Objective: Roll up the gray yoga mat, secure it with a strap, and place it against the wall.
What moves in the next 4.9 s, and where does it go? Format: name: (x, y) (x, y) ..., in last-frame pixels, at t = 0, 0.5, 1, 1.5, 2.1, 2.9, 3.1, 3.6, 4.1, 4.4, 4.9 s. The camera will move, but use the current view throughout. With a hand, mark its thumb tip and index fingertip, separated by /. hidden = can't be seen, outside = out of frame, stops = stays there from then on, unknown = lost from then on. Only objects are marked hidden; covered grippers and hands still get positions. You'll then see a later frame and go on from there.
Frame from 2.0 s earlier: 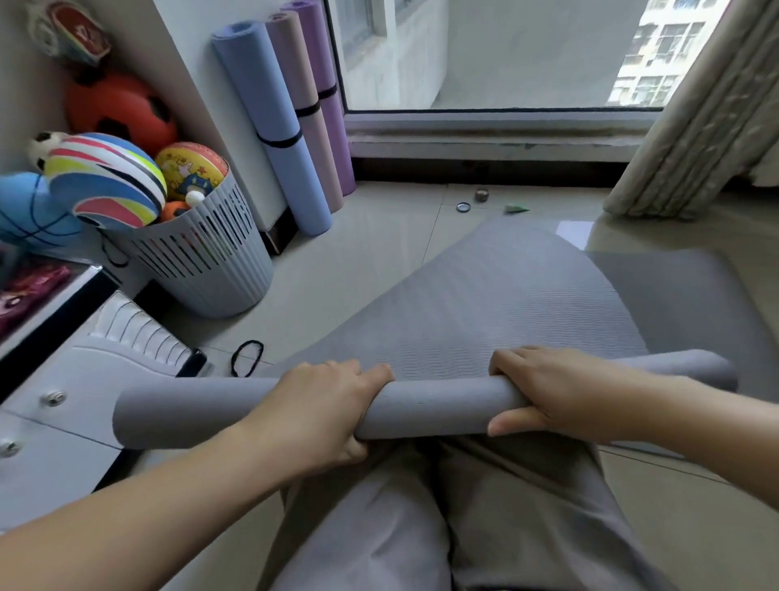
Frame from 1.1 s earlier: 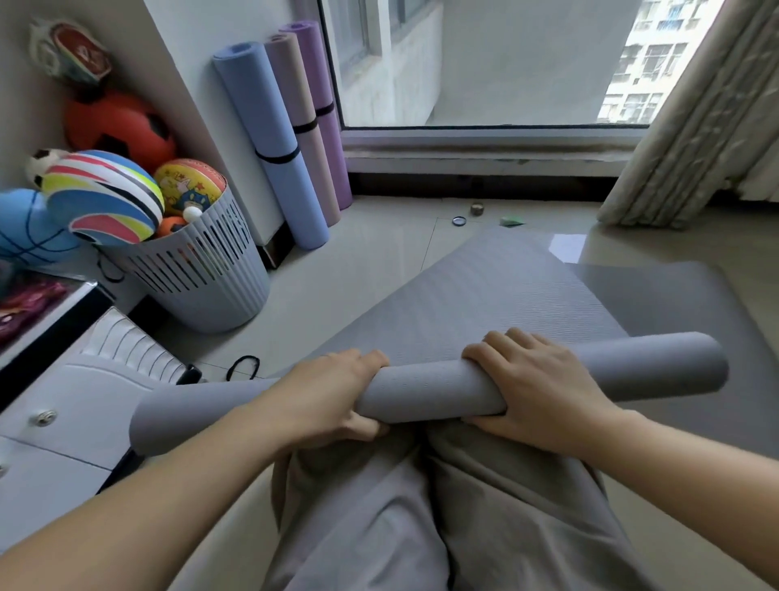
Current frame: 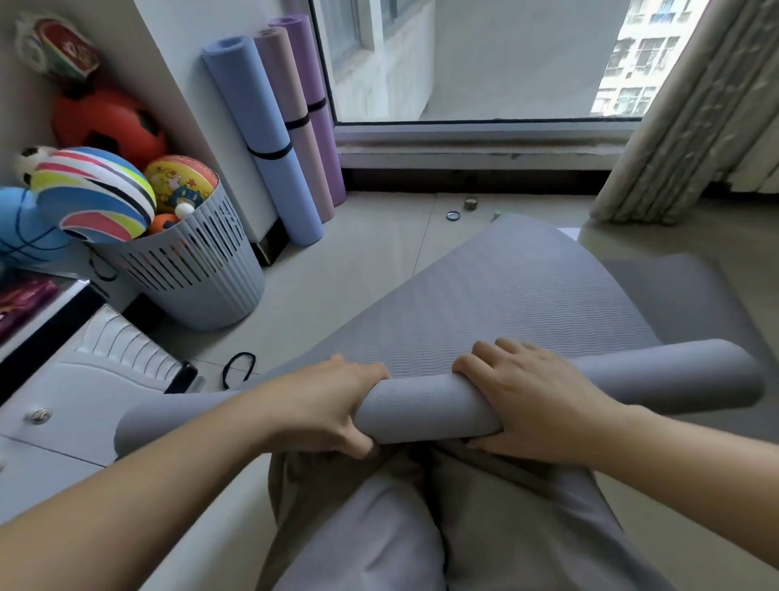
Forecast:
gray yoga mat: (432, 406) (426, 384) (432, 329) (434, 416) (442, 355) (446, 443) (445, 432) (443, 396) (440, 362) (433, 422) (425, 405)
left hand: (374, 442)/(387, 397) (382, 406)/(399, 337) (375, 353)/(400, 277) (365, 473)/(394, 379) (365, 400)/(400, 323) (396, 483)/(436, 407) (409, 469)/(438, 385) (411, 428)/(450, 359) (416, 392)/(430, 315) (412, 467)/(422, 397) (404, 447)/(417, 368)
right hand: (463, 445)/(454, 375) (463, 424)/(450, 354) (462, 351)/(458, 303) (462, 458)/(452, 398) (456, 389)/(450, 329) (480, 516)/(450, 397) (458, 483)/(448, 391) (441, 429)/(439, 358) (465, 395)/(436, 326) (460, 463)/(427, 392) (451, 455)/(427, 364)

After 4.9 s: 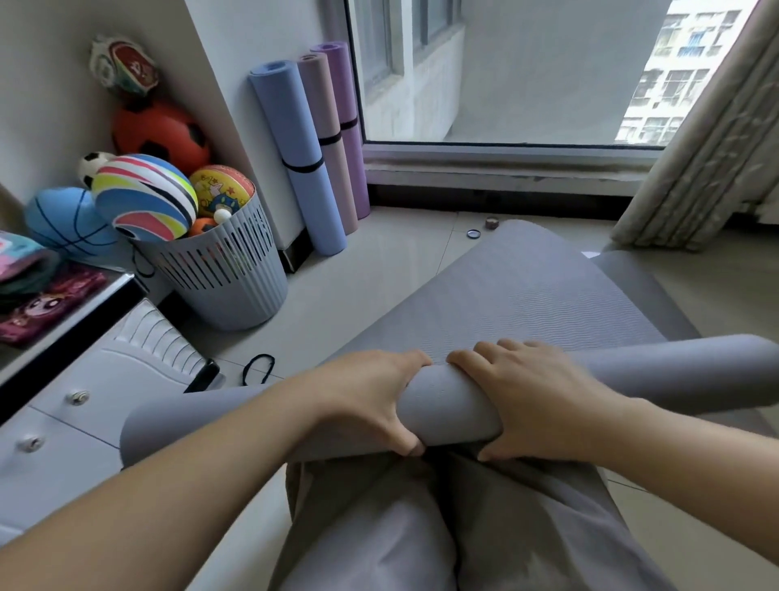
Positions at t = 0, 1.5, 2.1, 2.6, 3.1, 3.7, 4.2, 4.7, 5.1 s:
gray yoga mat: (447, 403) (451, 374) (470, 419) (466, 401) (464, 377) (483, 402) (473, 401) (479, 379) (485, 394)
left hand: (425, 441)/(440, 369) (411, 388)/(439, 319) (429, 451)/(462, 382) (443, 437)/(466, 359) (434, 406)/(469, 321) (450, 438)/(488, 363) (441, 438)/(473, 355) (434, 405)/(464, 320) (445, 426)/(474, 345)
right hand: (470, 452)/(450, 365) (467, 411)/(455, 333) (500, 467)/(471, 390) (482, 451)/(468, 365) (482, 416)/(469, 339) (519, 451)/(483, 367) (506, 471)/(483, 353) (499, 424)/(483, 345) (526, 448)/(490, 368)

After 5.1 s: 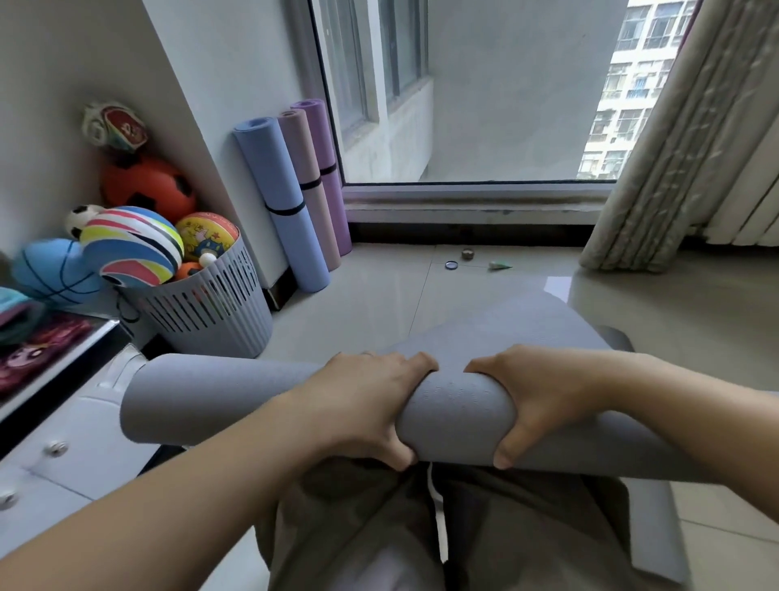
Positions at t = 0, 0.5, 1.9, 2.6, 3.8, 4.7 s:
gray yoga mat: (453, 416) (444, 434) (439, 427) (439, 361) (435, 414) (451, 433)
left hand: (417, 448)/(440, 371) (418, 458)/(429, 401) (411, 465)/(434, 372) (388, 412)/(414, 315) (407, 444)/(435, 366) (414, 475)/(453, 376)
right hand: (491, 462)/(457, 392) (468, 498)/(444, 394) (461, 470)/(432, 395) (458, 402)/(435, 324) (450, 465)/(429, 362) (474, 459)/(448, 410)

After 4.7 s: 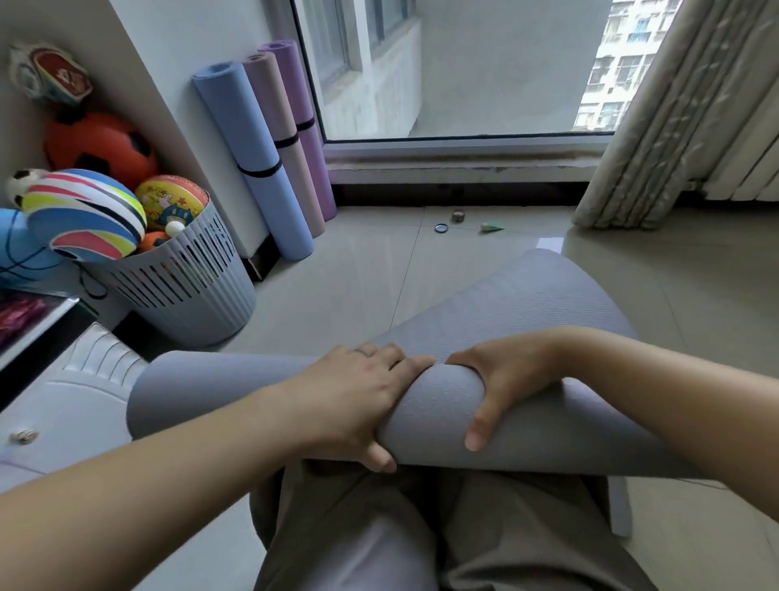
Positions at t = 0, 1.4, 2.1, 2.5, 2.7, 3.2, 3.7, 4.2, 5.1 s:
gray yoga mat: (438, 414) (440, 439) (425, 402) (445, 422) (442, 443) (427, 420) (423, 387) (427, 447) (422, 399)
left hand: (398, 460)/(440, 353) (401, 476)/(430, 387) (398, 439)/(427, 353) (409, 443)/(414, 393) (415, 462)/(423, 412) (396, 459)/(423, 377) (387, 428)/(424, 320) (381, 496)/(429, 389) (398, 443)/(404, 329)
right hand: (463, 444)/(435, 388) (466, 496)/(431, 379) (439, 462)/(410, 337) (476, 477)/(425, 371) (473, 497)/(424, 400) (447, 477)/(423, 341) (442, 422)/(423, 346) (454, 486)/(416, 374) (436, 452)/(406, 317)

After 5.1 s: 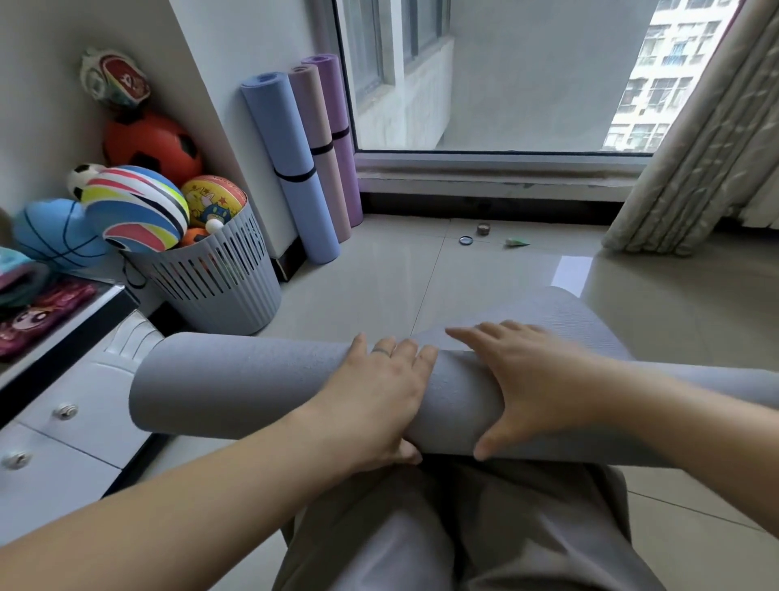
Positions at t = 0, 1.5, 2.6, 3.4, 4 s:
gray yoga mat: (455, 403) (485, 375) (466, 376) (473, 417) (484, 347)
left hand: (429, 445)/(440, 333) (459, 400)/(487, 300) (440, 417)/(464, 312) (455, 438)/(476, 365) (456, 382)/(490, 270)
right hand: (468, 455)/(442, 323) (490, 422)/(470, 319) (478, 423)/(456, 326) (486, 492)/(454, 345) (496, 402)/(474, 288)

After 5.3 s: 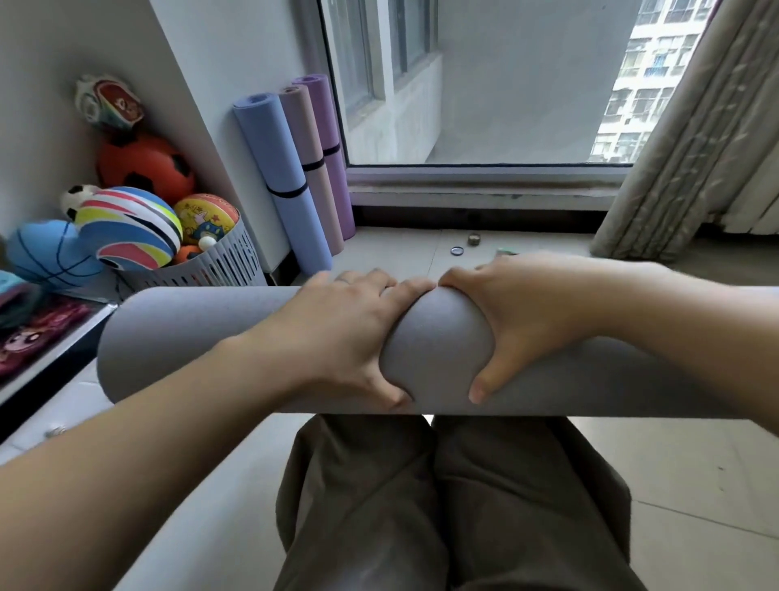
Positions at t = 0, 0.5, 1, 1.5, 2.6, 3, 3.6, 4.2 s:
gray yoga mat: (438, 350) (446, 441) (449, 406) (451, 425) (434, 399) (445, 418) (437, 411) (437, 384)
left hand: (419, 394)/(440, 271) (420, 489)/(447, 377) (417, 457)/(438, 340) (427, 479)/(450, 340) (424, 447)/(427, 334) (447, 479)/(450, 347) (430, 431)/(423, 357) (416, 423)/(421, 314)
right hand: (468, 405)/(438, 297) (471, 500)/(433, 375) (464, 456)/(432, 348) (490, 480)/(434, 360) (428, 461)/(427, 347) (446, 481)/(437, 355) (437, 439)/(441, 346) (449, 439)/(427, 326)

